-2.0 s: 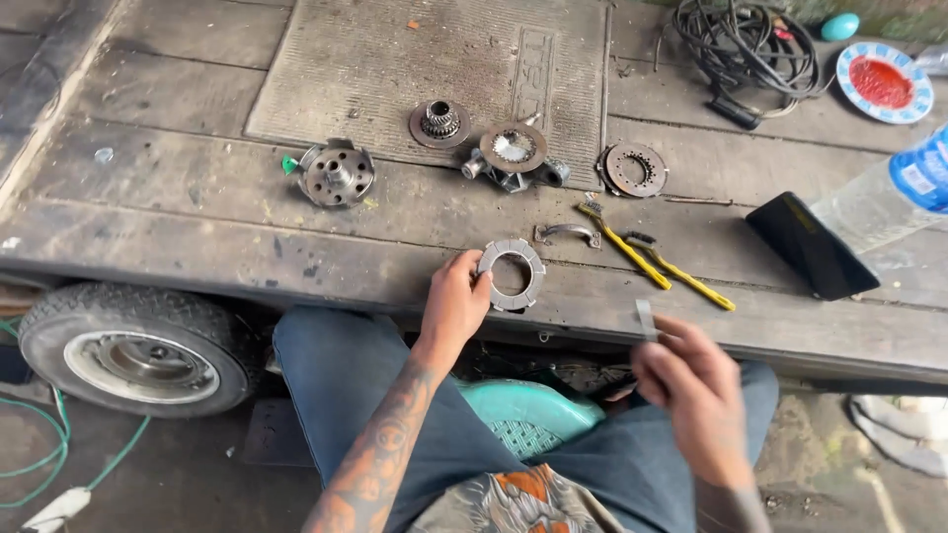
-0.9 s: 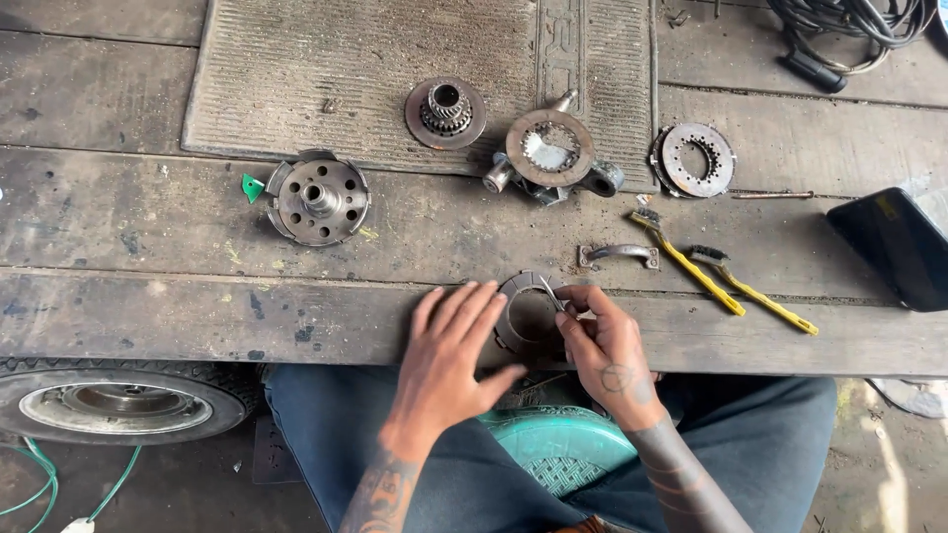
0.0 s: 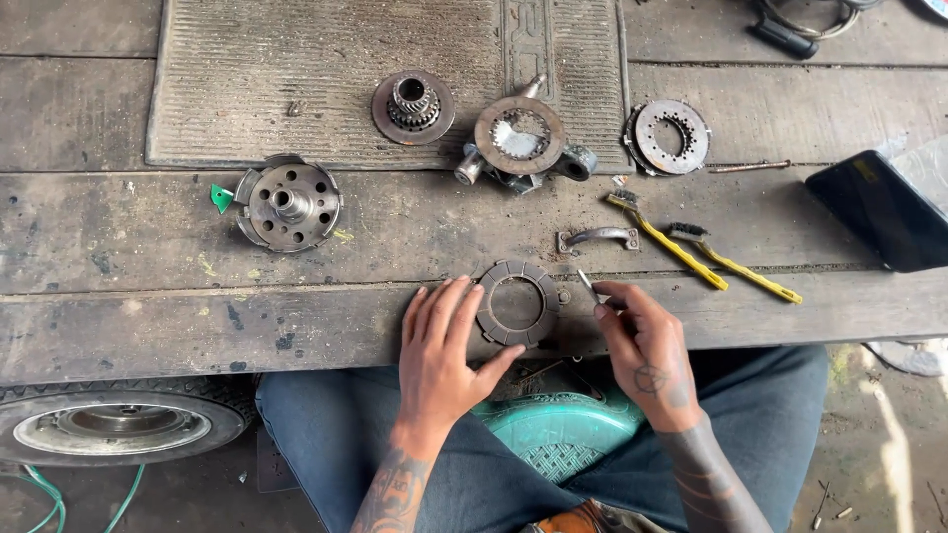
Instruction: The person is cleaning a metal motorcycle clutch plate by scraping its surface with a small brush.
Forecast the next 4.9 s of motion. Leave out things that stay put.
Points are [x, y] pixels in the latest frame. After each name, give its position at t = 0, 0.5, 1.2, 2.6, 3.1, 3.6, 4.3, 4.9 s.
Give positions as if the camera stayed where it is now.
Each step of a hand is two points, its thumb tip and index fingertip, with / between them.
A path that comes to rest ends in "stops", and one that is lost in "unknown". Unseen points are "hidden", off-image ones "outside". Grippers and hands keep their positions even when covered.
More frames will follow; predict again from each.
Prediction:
ring-shaped clutch friction plate: [515, 303] [518, 301] [518, 301] [473, 289] [473, 291] [470, 300] stops
yellow-handled wire brush: [668, 243] [668, 243] [668, 243] [661, 238] [600, 324] [542, 342] [539, 337] [547, 339]
thin metal rod tool: [597, 298] [661, 304] [667, 309] [645, 270] stops
left hand: [525, 347]/[484, 290] [495, 325]/[459, 281] [462, 313]/[456, 278] [441, 285]/[431, 257] [467, 320]/[456, 250] [485, 333]/[456, 264] [479, 337]/[459, 269] [459, 321]/[464, 271]
right hand: [602, 314]/[593, 289] [665, 320]/[658, 298] [668, 320]/[664, 301] [674, 263]/[681, 249] [626, 334]/[614, 315] [558, 382]/[539, 336] [567, 383]/[528, 338] [578, 370]/[540, 336]

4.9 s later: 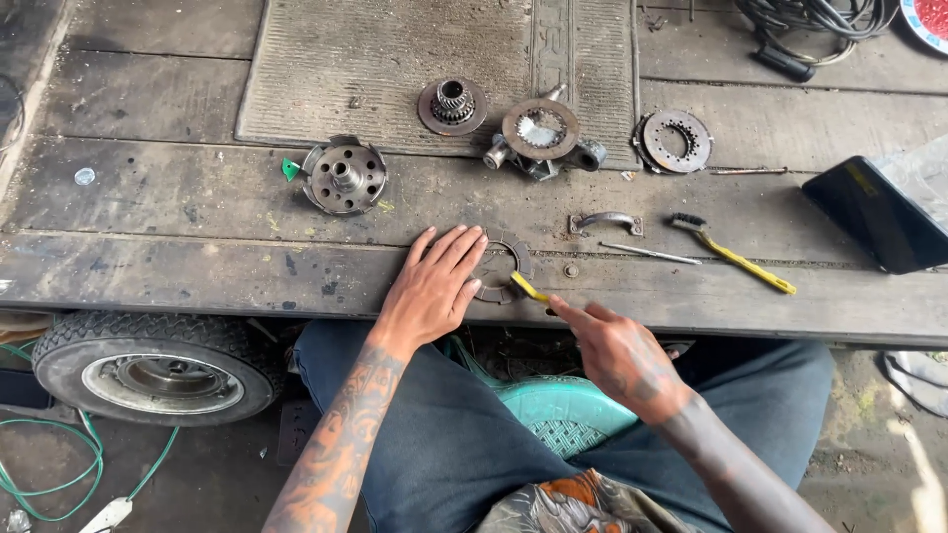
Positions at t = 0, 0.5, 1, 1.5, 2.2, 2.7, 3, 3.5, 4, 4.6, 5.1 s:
yellow-handled wire brush: [555, 306] [541, 301] [533, 299] [554, 328] [550, 329] [534, 305] [534, 304] [555, 329] [535, 302] [534, 317] [544, 333]
right hand: [581, 334]/[549, 303] [570, 326]/[538, 299] [575, 349]/[539, 305] [585, 362]/[546, 314] [577, 370]/[542, 319] [571, 357]/[535, 305] [572, 358]/[536, 305] [585, 368]/[546, 314] [572, 354]/[538, 305] [570, 365]/[536, 316] [569, 370]/[537, 321]

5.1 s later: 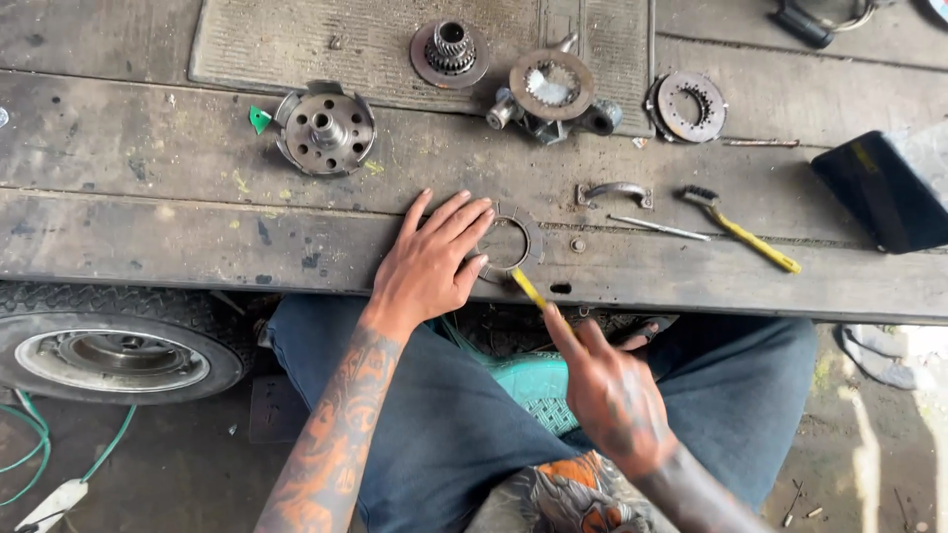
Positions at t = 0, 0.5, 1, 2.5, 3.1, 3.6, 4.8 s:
yellow-handled wire brush: [552, 314] [541, 276] [563, 306] [575, 302] [559, 294] [544, 304] [553, 293]
right hand: [576, 353]/[543, 301] [575, 325]/[543, 277] [591, 345]/[555, 292] [596, 328]/[564, 284] [582, 324]/[553, 285] stops

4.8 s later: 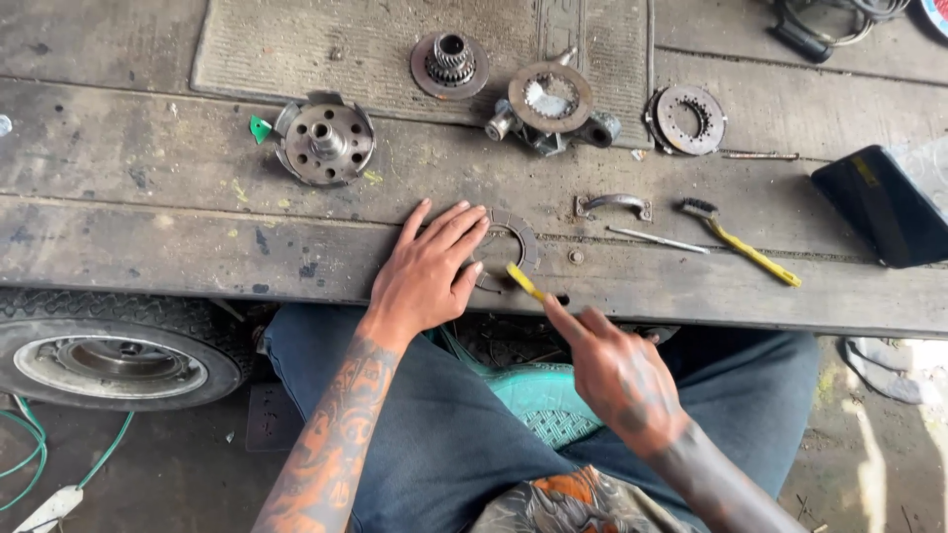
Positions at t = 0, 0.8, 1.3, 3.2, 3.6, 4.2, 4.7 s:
ring-shaped clutch friction plate: [499, 250] [496, 246] [484, 246] outside outside [522, 330] [514, 270]
yellow-handled wire brush: [551, 305] [591, 339] [740, 376] outside outside [729, 444] [611, 337]
left hand: [479, 264]/[489, 220] [481, 257]/[491, 215] [485, 225]/[479, 211] outside unknown
right hand: [582, 340]/[549, 295] [637, 382]/[589, 327] [755, 415]/[743, 363] outside outside [737, 470]/[691, 437] [619, 364]/[602, 331]

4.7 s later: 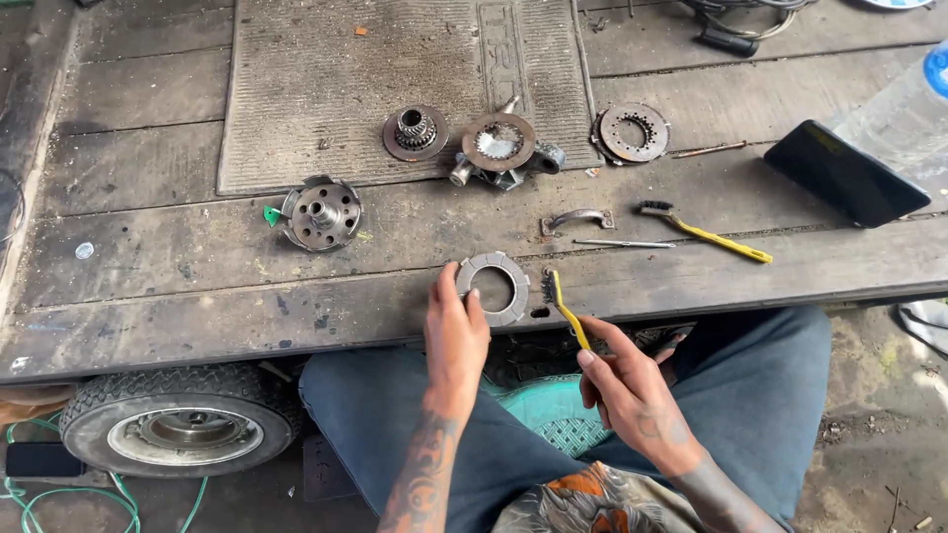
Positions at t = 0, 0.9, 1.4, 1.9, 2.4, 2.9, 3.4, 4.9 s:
ring-shaped clutch friction plate: [492, 289] [516, 299] [516, 302] [512, 307] [517, 301] [508, 306] [514, 310] [510, 318]
yellow-handled wire brush: [578, 332] [542, 296] [534, 303] [520, 282] [536, 305] [518, 277] [530, 288] [522, 302]
left hand: [472, 292]/[457, 267] [521, 339]/[510, 315] [517, 336]/[498, 301] [519, 336]/[502, 304] [517, 333]/[501, 303] [518, 334]/[501, 303] [527, 330]/[498, 305] [531, 339]/[500, 307]
right hand: [586, 354]/[571, 328] [550, 322]/[536, 280] [548, 332]/[521, 291] [546, 312]/[517, 281] [553, 323]/[521, 295] [542, 304]/[512, 277] [547, 309]/[523, 286] [536, 327]/[515, 290]

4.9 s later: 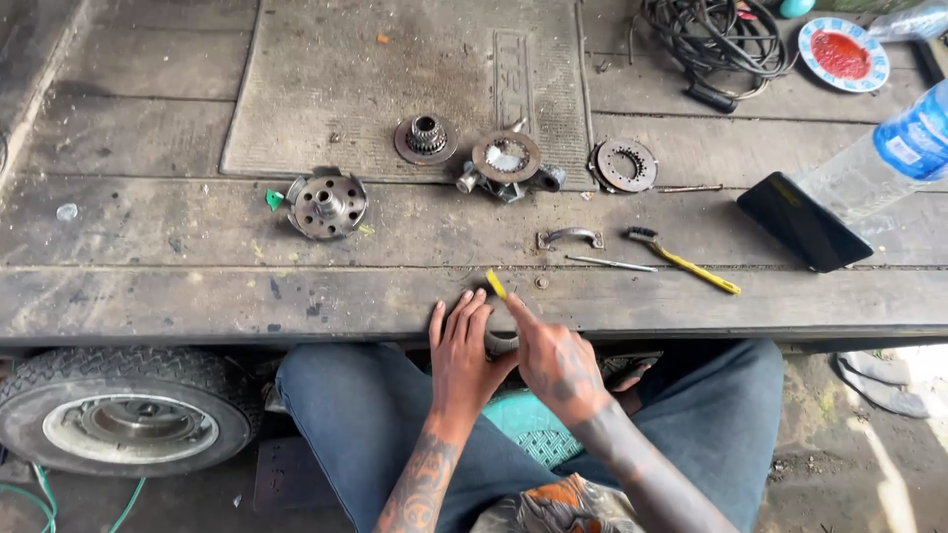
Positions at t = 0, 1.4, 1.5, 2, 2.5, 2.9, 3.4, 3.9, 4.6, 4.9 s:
yellow-handled wire brush: [515, 305] [513, 294] [517, 311] [517, 289] [518, 302] [520, 305] [510, 289] [517, 294] [594, 276] [556, 307]
left hand: [520, 342]/[494, 307] [521, 338]/[486, 299] [522, 338]/[486, 296] [521, 337]/[487, 294] [519, 334]/[486, 294] [522, 336]/[487, 294] [518, 335]/[488, 296] [526, 338]/[487, 295] [509, 347]/[497, 274] [527, 339]/[468, 278]
right hand: [528, 329]/[509, 293] [526, 325]/[511, 291] [530, 335]/[511, 298] [531, 324]/[514, 292] [527, 328]/[510, 291] [529, 338]/[511, 295] [524, 321]/[510, 288] [534, 324]/[518, 292] [595, 297]/[585, 261] [565, 325]/[554, 288]

